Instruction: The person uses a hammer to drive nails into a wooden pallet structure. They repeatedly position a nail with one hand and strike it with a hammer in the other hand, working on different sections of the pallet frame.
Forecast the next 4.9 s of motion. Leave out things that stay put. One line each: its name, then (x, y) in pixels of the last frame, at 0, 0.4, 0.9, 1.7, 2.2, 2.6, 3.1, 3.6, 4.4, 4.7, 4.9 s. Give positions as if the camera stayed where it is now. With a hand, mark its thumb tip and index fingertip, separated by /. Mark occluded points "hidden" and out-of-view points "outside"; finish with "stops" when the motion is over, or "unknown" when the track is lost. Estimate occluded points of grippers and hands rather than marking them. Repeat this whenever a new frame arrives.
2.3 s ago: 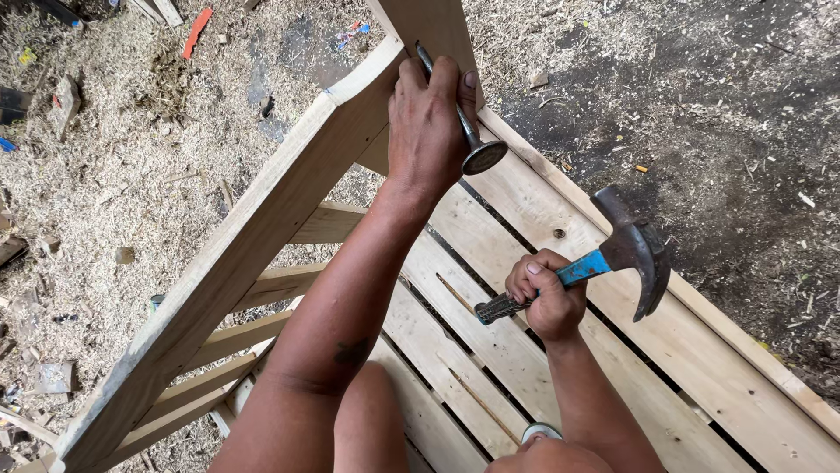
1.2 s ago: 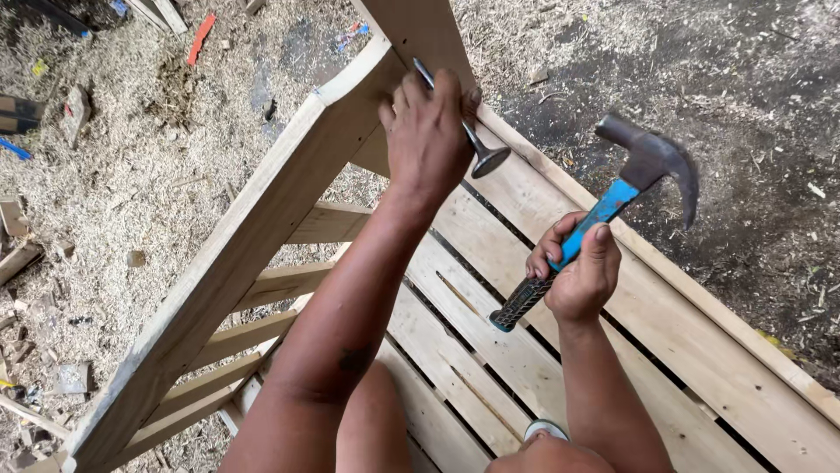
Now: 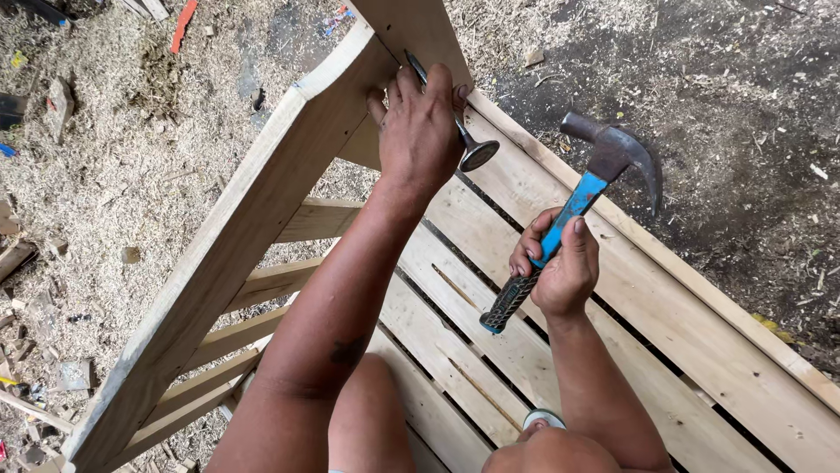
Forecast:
claw hammer with blue and black handle: (575, 208) (570, 208) (566, 212) (606, 293) (580, 233) (575, 237) (519, 184) (537, 298) (580, 292) (603, 295) (614, 286)
metal engine valve used as a nail punch: (454, 120) (455, 121) (458, 120) (464, 88) (450, 113) (448, 103) (444, 88) (439, 305) (460, 305) (461, 317) (439, 336)
left hand: (462, 90)/(441, 90) (460, 89)/(440, 88) (463, 89)/(444, 87) (459, 73)/(438, 71) (458, 78)/(435, 74) (452, 73)/(431, 75) (439, 59)/(415, 56) (452, 294)/(440, 291) (467, 293)/(456, 289) (471, 315)/(460, 308) (453, 326)/(446, 320)
right hand: (586, 219)/(542, 227) (584, 219)/(540, 227) (576, 219)/(534, 228) (584, 252)/(531, 241) (587, 233)/(543, 233) (581, 246)/(541, 247) (510, 196)/(491, 216) (538, 298)/(532, 317) (563, 309)/(563, 312) (584, 304)/(582, 302) (609, 305)/(608, 301)

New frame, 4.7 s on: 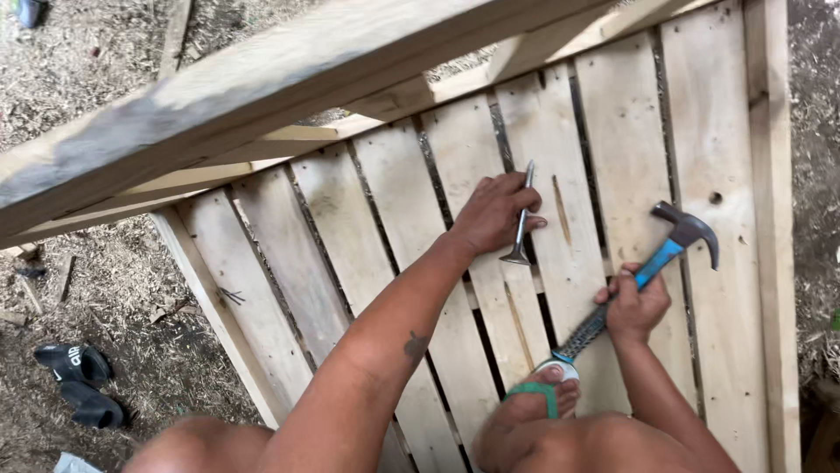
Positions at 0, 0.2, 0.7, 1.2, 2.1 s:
claw hammer with blue and black handle: (651, 267) (657, 262) (724, 325) (747, 332) (585, 280)
metal engine valve used as a nail punch: (522, 218) (487, 224) (451, 297) (308, 289) (312, 284)
left hand: (539, 223)/(528, 208) (520, 225)/(508, 214) (463, 316)/(464, 294) (324, 295)/(321, 276) (319, 277)/(316, 264)
right hand: (624, 264)/(623, 261) (637, 274)/(638, 270) (699, 321)/(693, 324) (690, 330)/(696, 329) (575, 296)/(586, 269)

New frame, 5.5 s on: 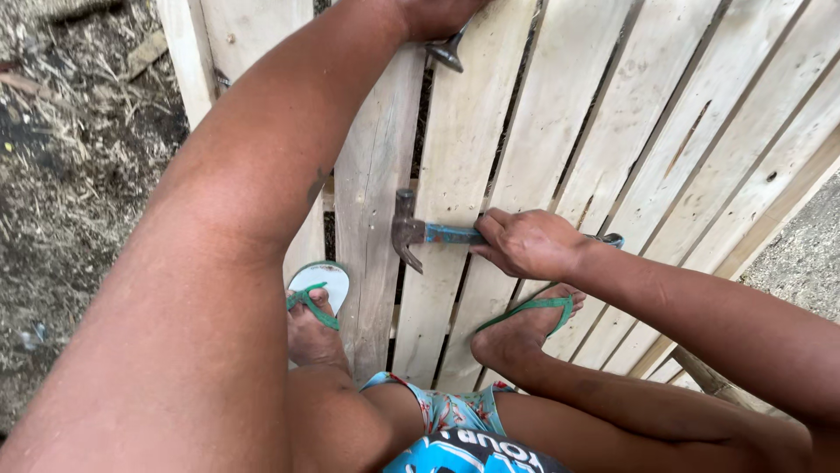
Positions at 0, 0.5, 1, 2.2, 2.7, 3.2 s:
claw hammer with blue and black handle: (479, 236) (445, 257) (597, 178) (704, 156) (716, 175) (802, 149)
metal engine valve used as a nail punch: hidden hidden (429, 20) hidden hidden (728, 10)
right hand: (476, 252)/(495, 236) (453, 267)/(468, 250) (576, 203)/(595, 184) (699, 166)/(712, 154) (710, 183)/(719, 174) (783, 168)/(772, 163)

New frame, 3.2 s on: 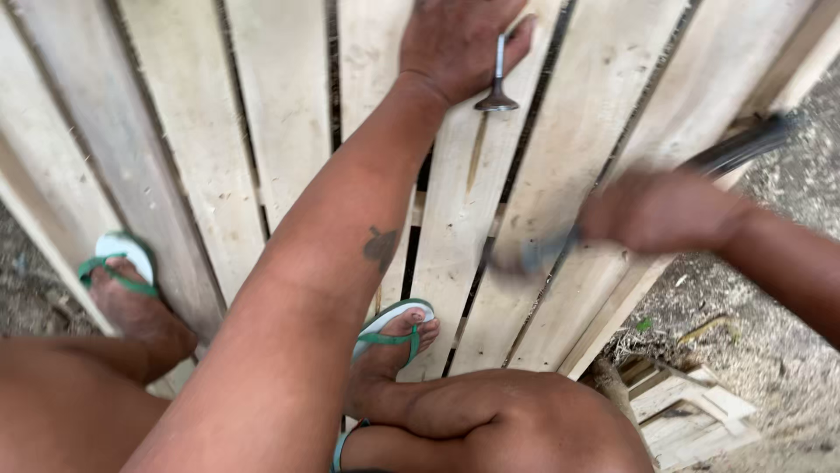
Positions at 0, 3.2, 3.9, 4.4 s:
claw hammer with blue and black handle: (610, 221) (526, 225) stops
metal engine valve used as a nail punch: (499, 66) (427, 32) (512, 54) (525, 36)
left hand: (531, 21)/(517, 6) (439, 2)/outside (557, 29)/(534, 18) (567, 9)/outside
right hand: (586, 242)/(583, 234) (518, 228)/(533, 233) (513, 219)/(528, 233) (518, 218)/(529, 236)

